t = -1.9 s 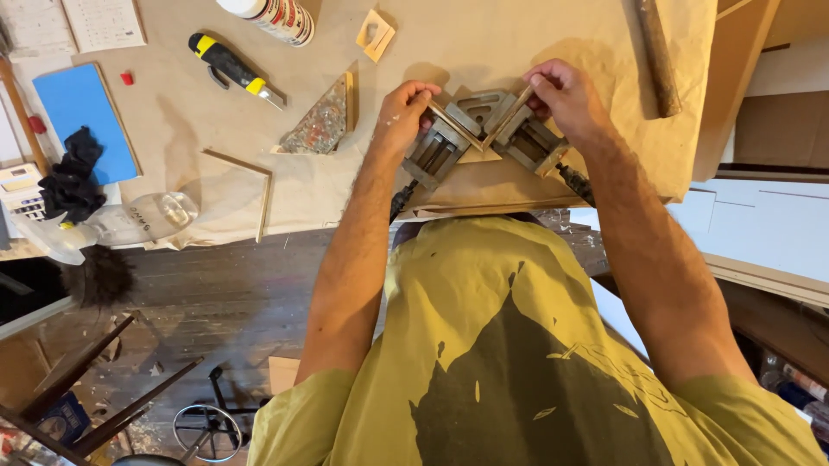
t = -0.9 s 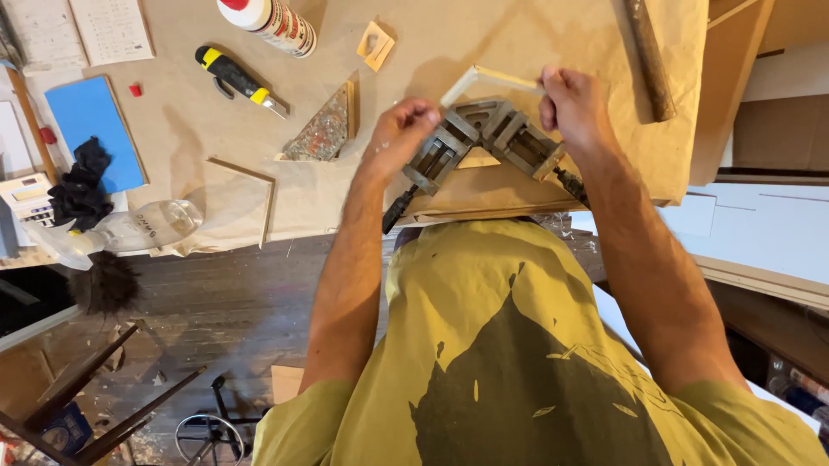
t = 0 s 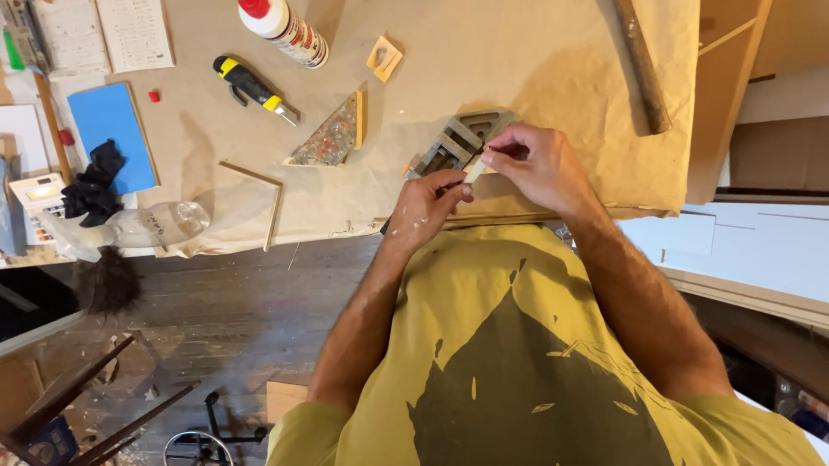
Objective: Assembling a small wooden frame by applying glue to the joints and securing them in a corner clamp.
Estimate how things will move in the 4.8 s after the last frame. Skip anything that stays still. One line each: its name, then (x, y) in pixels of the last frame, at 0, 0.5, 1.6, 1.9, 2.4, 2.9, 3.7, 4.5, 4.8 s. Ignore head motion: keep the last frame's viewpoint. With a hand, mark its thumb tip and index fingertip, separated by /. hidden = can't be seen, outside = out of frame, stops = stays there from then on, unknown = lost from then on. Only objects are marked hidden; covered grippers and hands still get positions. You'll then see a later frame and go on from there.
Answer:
L-shaped wooden frame piece: (477, 167) (478, 152) (451, 147) (396, 133) (383, 125) (428, 66) (436, 43) stops
metal corner clamp: (466, 138) (466, 138) (466, 138) (482, 144) (474, 126) stops
yellow and black utility knife: (253, 87) (253, 87) (253, 87) (253, 87) (253, 87) (253, 87) (256, 91) (515, 195) (507, 182)
left hand: (467, 189)/(469, 178) (459, 189)/(464, 183) (420, 183)/(424, 173) (377, 175)/(384, 165) (364, 165)/(373, 160) (425, 77)/(429, 90) (262, 92)/(230, 62) (417, 224)/(440, 170) (427, 218)/(452, 178)
right hand: (484, 160)/(488, 150) (523, 132)/(512, 130) (548, 153)/(534, 148) (487, 187)/(488, 155) (512, 140)/(513, 151) (500, 224)/(499, 254) (427, 222)/(435, 206) (497, 182)/(505, 163) (490, 166)/(498, 152)

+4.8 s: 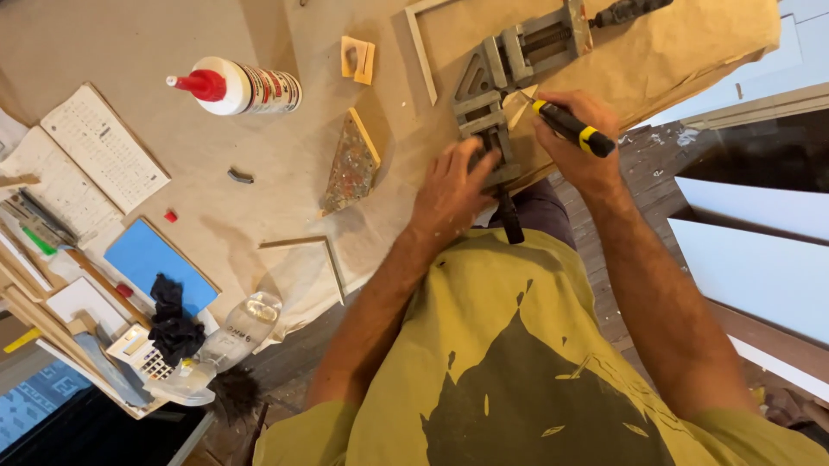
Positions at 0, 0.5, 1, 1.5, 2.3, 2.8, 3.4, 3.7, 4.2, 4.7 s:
yellow and black utility knife: (567, 126) (549, 152) (558, 123) (559, 140) (569, 114) (564, 149) (597, 177) (576, 195) (361, 211) (219, 159)
left hand: (488, 200)/(499, 150) (475, 190)/(487, 123) (474, 192)/(486, 124) (474, 188)/(485, 124) (473, 190)/(485, 124) (469, 183)/(483, 125) (522, 191)/(488, 145) (482, 177)/(485, 180) (299, 272)/(325, 291) (343, 267)/(317, 262)
right hand: (537, 116)/(541, 98) (514, 139)/(525, 127) (523, 112)/(535, 105) (518, 130)/(530, 125) (531, 109)/(539, 102) (522, 147)/(532, 136) (546, 167)/(557, 171) (541, 187)/(537, 189) (384, 254)/(418, 232) (344, 217)/(340, 203)

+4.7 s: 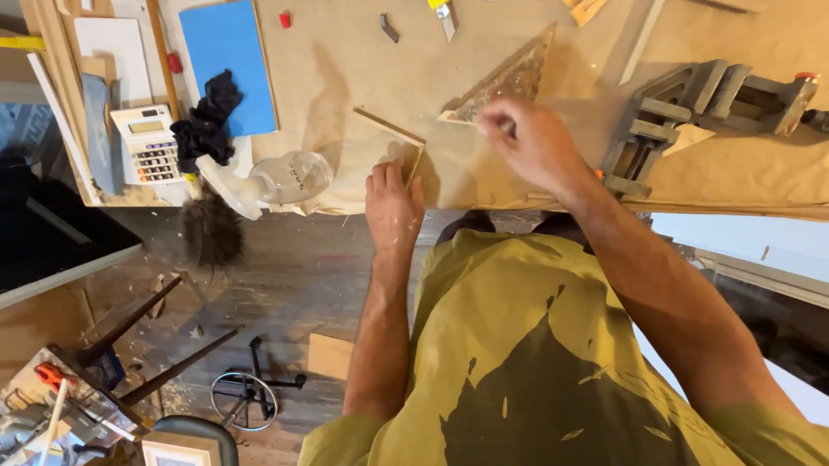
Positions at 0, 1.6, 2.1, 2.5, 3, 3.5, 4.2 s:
L-shaped wooden frame piece: (417, 144) (418, 143) (425, 185) (389, 216) (428, 236) (411, 255) (404, 266)
white glue bottle with red nozzle: hidden outside (692, 79) (572, 72) (773, 241) (758, 296) (743, 310)
left hand: (417, 182)/(401, 161) (385, 216)/(417, 187) (426, 196)/(434, 196) (434, 228)/(452, 206) (460, 236)/(485, 219) (485, 264)/(509, 243) (483, 272)/(502, 251)
right hand: (481, 130)/(481, 116) (562, 16)/outside (552, 92)/(631, 41) (509, 117)/(575, 53) (761, 263)/outside (691, 292)/outside (664, 299)/(796, 270)

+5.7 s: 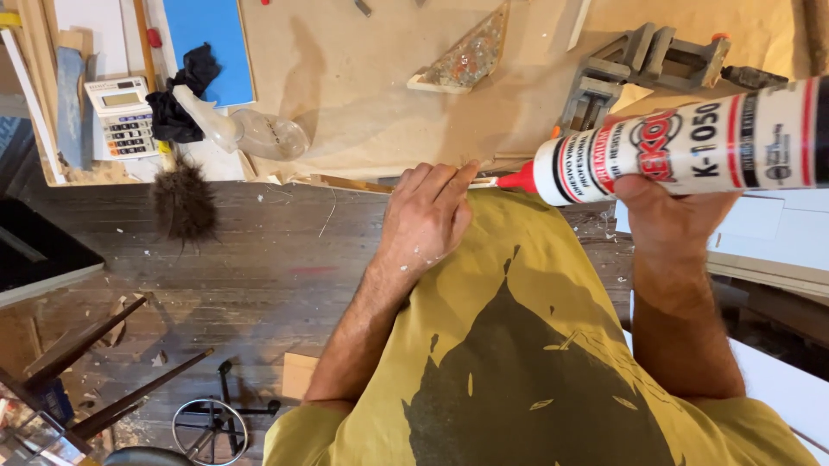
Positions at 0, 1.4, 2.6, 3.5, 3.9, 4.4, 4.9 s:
L-shaped wooden frame piece: (386, 189) (420, 209) (420, 207) (419, 202) (418, 196) (382, 189) (319, 221)
white glue bottle with red nozzle: (674, 148) (690, 141) (682, 141) (679, 137) (677, 126) (600, 75) outside
left hand: (455, 193)/(475, 165) (356, 191)/(365, 185) (362, 192)/(370, 186) (359, 188)/(369, 180) (357, 182)/(367, 174) (317, 177)/(322, 168) (264, 226)/(264, 220)
right hand: (619, 176)/(736, 103) (666, 156)/(769, 106) (654, 156)/(754, 96) (658, 158)/(751, 95) (654, 148)/(724, 91) (631, 51)/(606, 61) outside

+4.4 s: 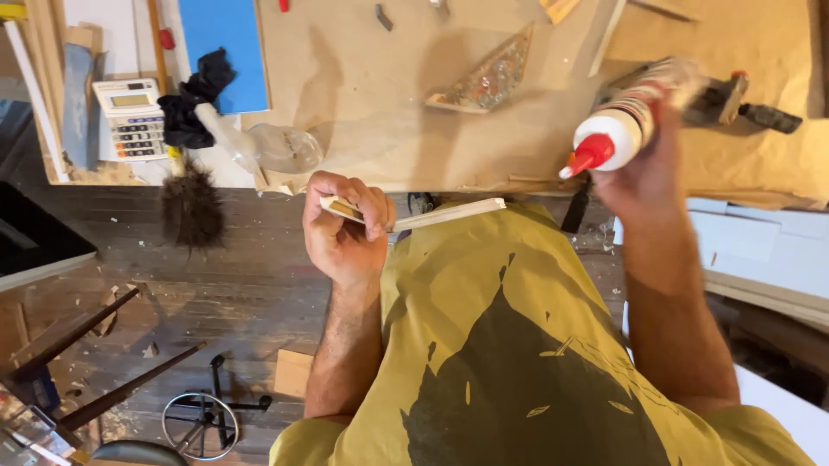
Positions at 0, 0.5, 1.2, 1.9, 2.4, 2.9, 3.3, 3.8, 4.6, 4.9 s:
L-shaped wooden frame piece: (408, 223) (360, 251) (431, 211) (596, 210) (650, 215) (547, 127) (552, 88) (547, 92) (535, 93) (534, 92)
white glue bottle with red nozzle: (631, 119) outside outside stops
left hand: (343, 209)/(349, 200) (287, 255)/(289, 251) (394, 139)/(403, 129) (555, 172)/(549, 210) (704, 228)/(717, 216) (680, 163)/(695, 152) (667, 150)/(688, 133) (661, 149)/(681, 132) (640, 147)/(662, 129) (638, 148)/(660, 131)
right hand: (661, 94)/(634, 100) outside (481, 212)/(485, 191) (632, 220)/(641, 220) (669, 240)/(684, 229) (686, 199)/(705, 176) (672, 191)/(707, 158) (653, 200)/(692, 160) (643, 203)/(678, 160) (638, 197)/(658, 150)

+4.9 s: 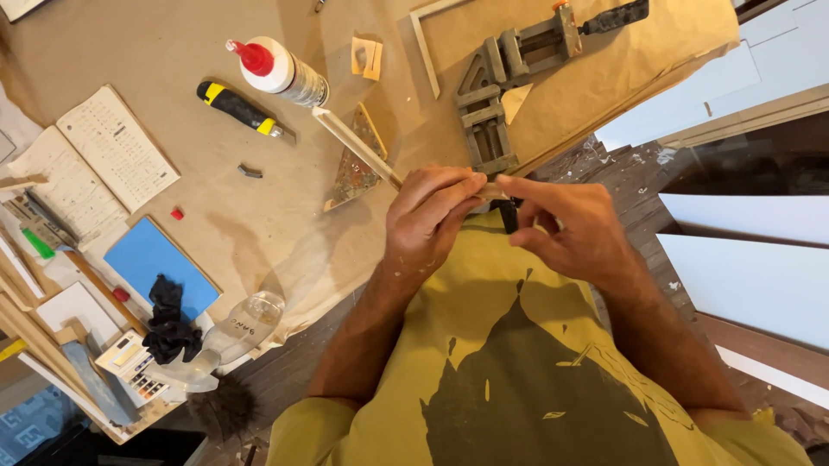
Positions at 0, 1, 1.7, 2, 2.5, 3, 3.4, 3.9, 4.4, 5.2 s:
L-shaped wooden frame piece: (418, 18) (418, 18) (418, 18) (418, 18) (418, 18) (418, 18) (418, 18) outside (448, 169) (511, 241)
L-shaped wooden frame piece: (389, 175) (397, 133) (403, 134) (402, 128) (405, 127) (423, 118) (427, 111) (432, 116) stops
left hand: (481, 194)/(482, 177) (406, 159)/(410, 145) (455, 154)/(461, 134) (456, 140)/(463, 120) (473, 119)/(477, 105) (490, 114)/(492, 107) (491, 118)/(488, 98) (424, 7)/outside (420, 138)/(416, 139) (493, 246)/(486, 255)
right hand: (509, 234)/(503, 178) (570, 167)/(565, 138) (561, 55)/(583, 45) (559, 56)/(578, 49) (558, 60)/(571, 59) (562, 69)/(573, 66) (560, 76)/(585, 54) (580, 169)/(583, 210) (538, 163)/(531, 187) (544, 196)/(577, 205)

